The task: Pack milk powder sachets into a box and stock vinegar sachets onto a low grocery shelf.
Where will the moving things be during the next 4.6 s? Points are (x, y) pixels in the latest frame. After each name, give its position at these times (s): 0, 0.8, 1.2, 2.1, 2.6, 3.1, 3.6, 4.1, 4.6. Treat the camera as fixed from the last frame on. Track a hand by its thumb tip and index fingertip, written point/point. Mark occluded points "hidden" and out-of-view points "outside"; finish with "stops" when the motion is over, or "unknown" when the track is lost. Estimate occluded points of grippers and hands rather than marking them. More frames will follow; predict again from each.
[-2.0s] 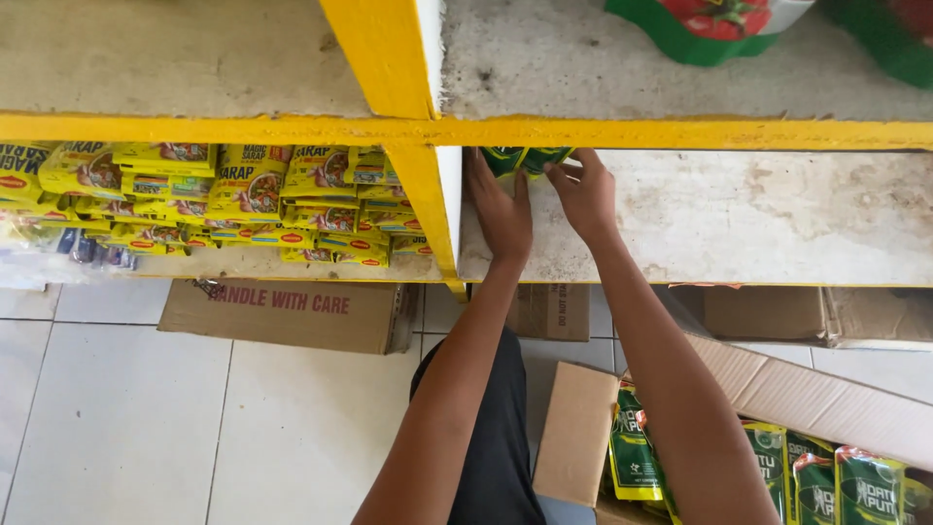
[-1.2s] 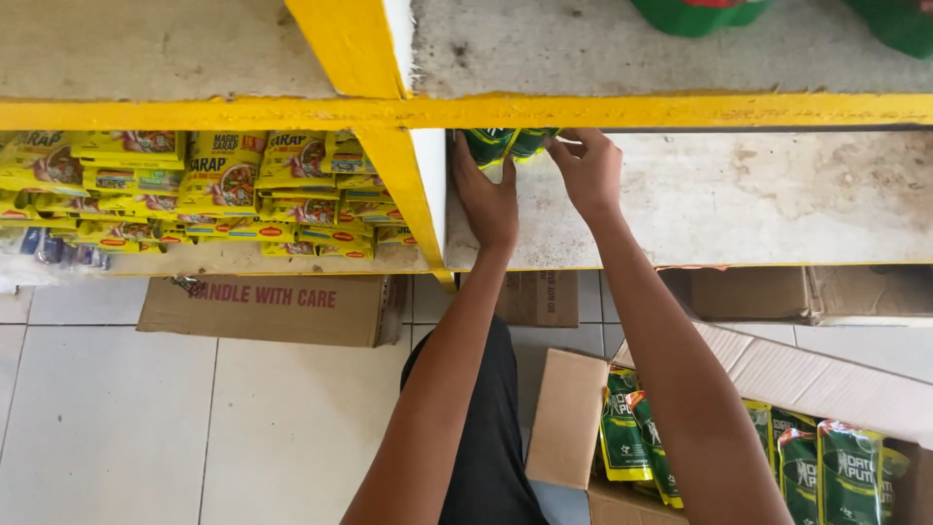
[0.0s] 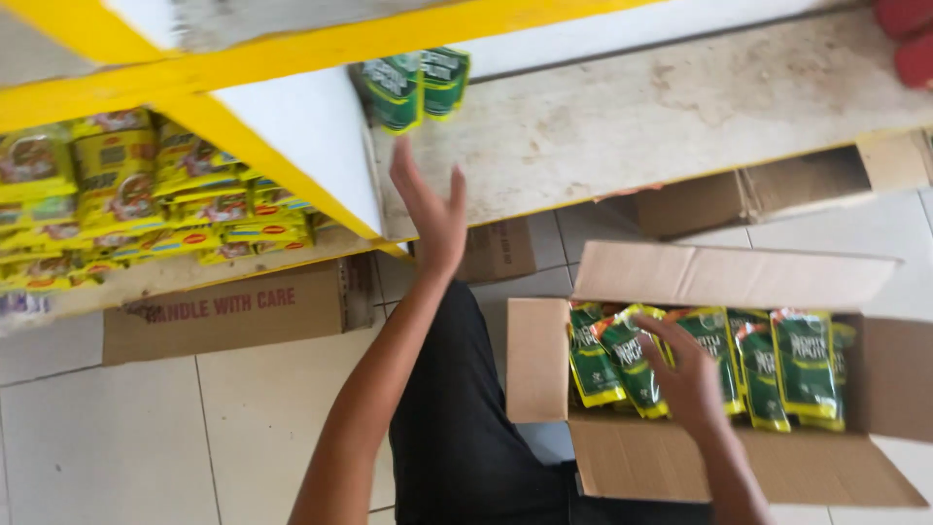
green Datu Puti vinegar pouch: (636, 360) (636, 360) (636, 360) (636, 360) (636, 360) (636, 360) (648, 373) (688, 311) (558, 167)
open cardboard box of vinegar pouches: (710, 376) (752, 385) (760, 400) (747, 398) stops
left hand: (458, 166)/(403, 135) (693, 482)/(657, 433) (674, 476)/(665, 423) unknown
right hand: (640, 338)/(639, 317) (748, 485)/(746, 419) (734, 496)/(742, 433) (846, 503)/(838, 458) unknown

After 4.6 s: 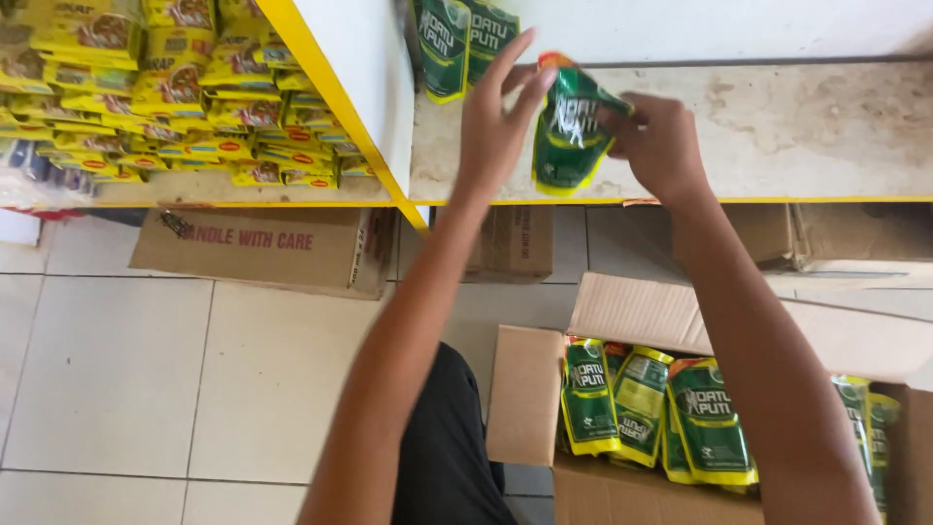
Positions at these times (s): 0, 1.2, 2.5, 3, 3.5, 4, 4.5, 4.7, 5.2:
green Datu Puti vinegar pouch: (571, 128) (620, 46) stops
green Datu Puti vinegar pouch: (639, 405) (639, 405) (659, 407) (658, 394) (646, 390) (649, 398) (634, 390) (642, 396) (687, 290)
green Datu Puti vinegar pouch: (711, 420) (711, 420) (701, 422) (714, 404) (721, 406) (712, 419) (701, 424) (695, 424) (745, 329)
left hand: (568, 80)/(563, 52) (570, 275)/(567, 261) (662, 385)/(647, 357) (625, 457)/(644, 441) (622, 357)/(615, 332) (662, 361)/(653, 352) (647, 374)/(654, 367) (655, 370)/(659, 361) (664, 255)/(691, 250)
right hand: (601, 110)/(599, 121) (586, 81)/(596, 55) (699, 400)/(723, 391) (730, 386)/(729, 382) (723, 388)/(715, 377) (721, 398)/(702, 386) (700, 402)/(691, 381) (694, 397)/(689, 389) (749, 310)/(746, 301)

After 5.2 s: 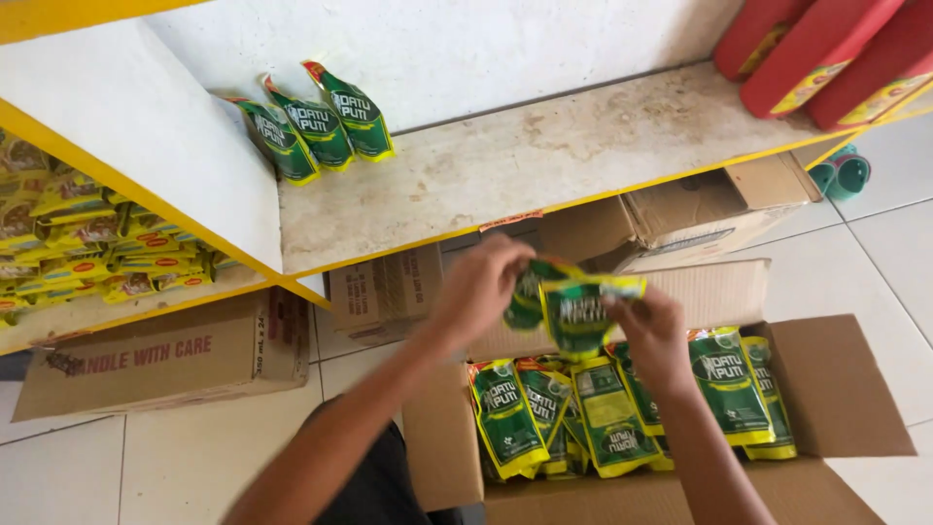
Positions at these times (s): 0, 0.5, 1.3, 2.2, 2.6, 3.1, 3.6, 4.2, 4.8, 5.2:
green Datu Puti vinegar pouch: (531, 295) (458, 138) (422, 109) (419, 107) (422, 107) (410, 102) (379, 103) stops
green Datu Puti vinegar pouch: (586, 315) (516, 142) (524, 156) (449, 89) (449, 89) (447, 84) (424, 83) (431, 94) stops
left hand: (513, 270)/(532, 259) (456, 87)/(462, 91) (389, 60)/(391, 68) (397, 63)/(400, 62) (396, 63)/(399, 63) (386, 55)/(395, 53) (479, 272)/(470, 273) (444, 176)/(419, 141) (437, 179)/(409, 148) (437, 181)/(419, 147)
right hand: (607, 299)/(603, 292) (543, 133)/(539, 122) (529, 185)/(546, 172) (459, 124)/(473, 100) (464, 125)/(479, 111) (466, 133)/(486, 103) (612, 274)/(612, 261) (440, 145)/(457, 111) (433, 149)/(448, 133) (473, 175)/(485, 141)

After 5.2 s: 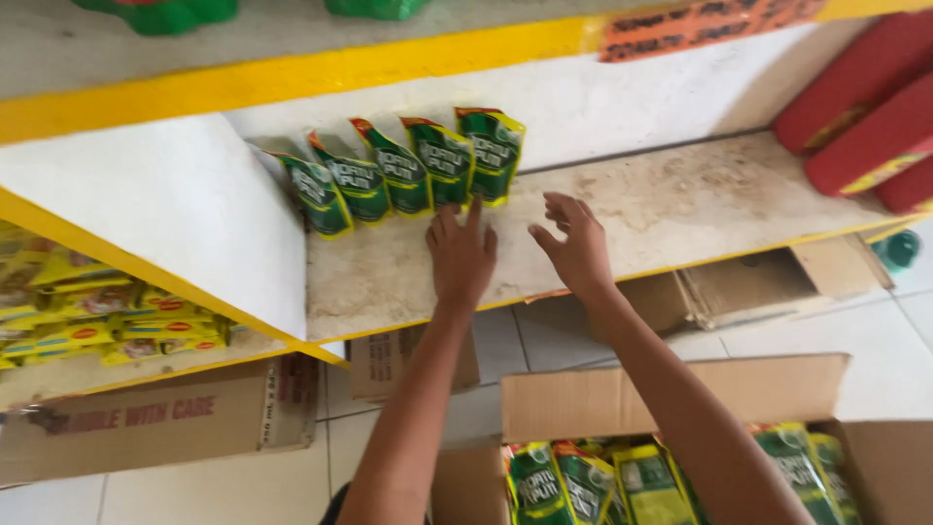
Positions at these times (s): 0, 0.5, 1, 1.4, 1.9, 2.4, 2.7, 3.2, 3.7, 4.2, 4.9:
green Datu Puti vinegar pouch: (649, 489) (649, 489) (668, 482) (676, 497) outside (679, 448) (686, 456) (661, 451) (617, 225) (550, 138) (547, 140)
green Datu Puti vinegar pouch: (760, 517) (760, 517) (760, 517) (772, 501) outside (738, 490) (749, 490) (701, 494) (696, 268) (624, 200) (589, 184)
left hand: (491, 229)/(477, 195) (658, 426)/(656, 419) outside outside (707, 506)/(701, 482) (684, 431)/(670, 411) (692, 439)/(688, 431) (665, 416)/(665, 399) (625, 190)/(631, 168) (531, 83)/(532, 89) (542, 78)/(541, 83)
right hand: (533, 227)/(547, 195) (740, 488)/(739, 473) outside/(804, 516) outside/(799, 493) outside (775, 504)/(756, 476) (764, 498)/(755, 469) (723, 459)/(711, 442) (723, 259)/(722, 245) (639, 194)/(653, 182) (622, 147)/(626, 116)

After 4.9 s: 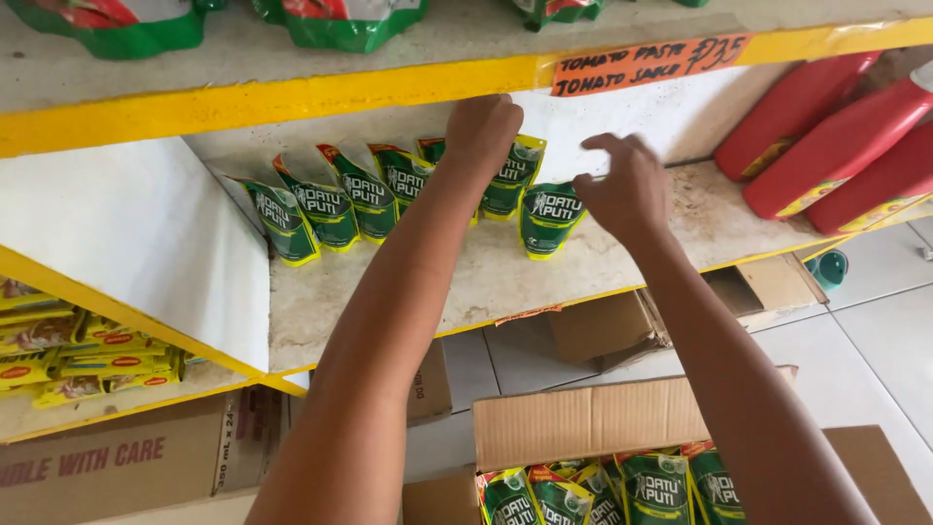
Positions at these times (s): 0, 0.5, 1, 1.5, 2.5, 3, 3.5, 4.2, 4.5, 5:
green Datu Puti vinegar pouch: (510, 178) (513, 181) (505, 176) (504, 180) (446, 182) stops
green Datu Puti vinegar pouch: (551, 219) (573, 224) (547, 178) (546, 178) stops
green Datu Puti vinegar pouch: (657, 491) (657, 491) (657, 491) (657, 491) (657, 491) (635, 515) outside (737, 519) (662, 275) (573, 197)
green Datu Puti vinegar pouch: (759, 496) (759, 496) (759, 496) (759, 496) (759, 496) (712, 512) outside outside (776, 381) (690, 208)
left hand: (504, 121)/(504, 126) (498, 131)/(500, 130) (488, 129)/(502, 121) (486, 136)/(501, 131) outside/(473, 475) (631, 501)/(607, 475) (629, 489)/(600, 473) (717, 494)/(712, 508) (661, 250)/(668, 259) (574, 138)/(572, 148)
right hand: (580, 185)/(582, 157) (582, 224)/(584, 213) (555, 179)/(560, 176) (545, 215)/(556, 191) outside (718, 494)/(735, 460) outside/(758, 524) outside (809, 399)/(789, 389) (693, 227)/(685, 220)

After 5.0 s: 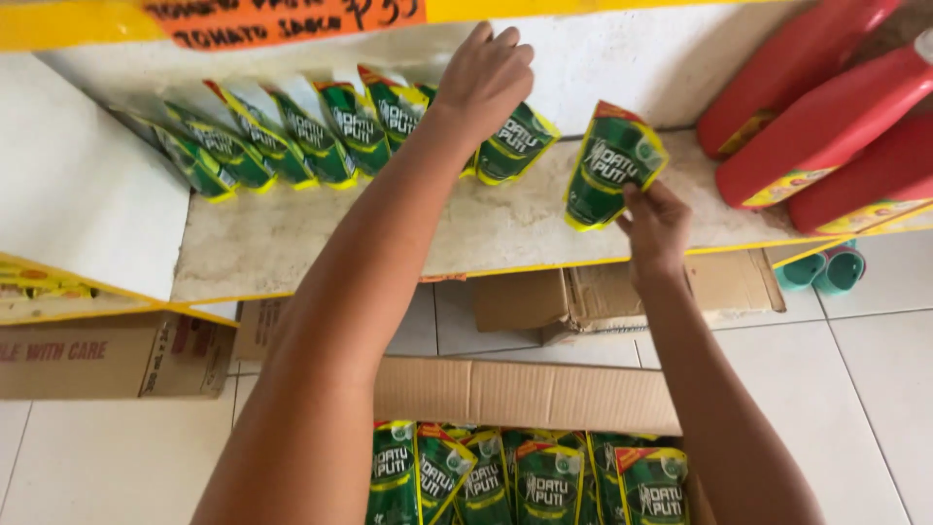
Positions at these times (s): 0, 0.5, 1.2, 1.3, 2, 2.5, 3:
green Datu Puti vinegar pouch: (513, 144) (498, 137) (496, 134) (496, 132) (466, 123) stops
green Datu Puti vinegar pouch: (611, 166) (575, 166) (534, 119) (535, 118) (511, 132) stops
green Datu Puti vinegar pouch: (655, 490) (655, 490) (655, 490) (655, 490) (655, 490) (655, 490) (603, 465)
left hand: (515, 83)/(514, 93) (502, 83)/(505, 83) (489, 91)/(493, 84) (495, 87)/(499, 84) (486, 260)/(501, 240) (503, 512)/(496, 452) (472, 484)/(471, 471)
right hand: (628, 187)/(622, 179) (577, 180)/(592, 181) (540, 143)/(549, 127) (542, 147)/(549, 134) (561, 227)/(566, 207) (564, 493)/(589, 449) (565, 477)/(626, 432)

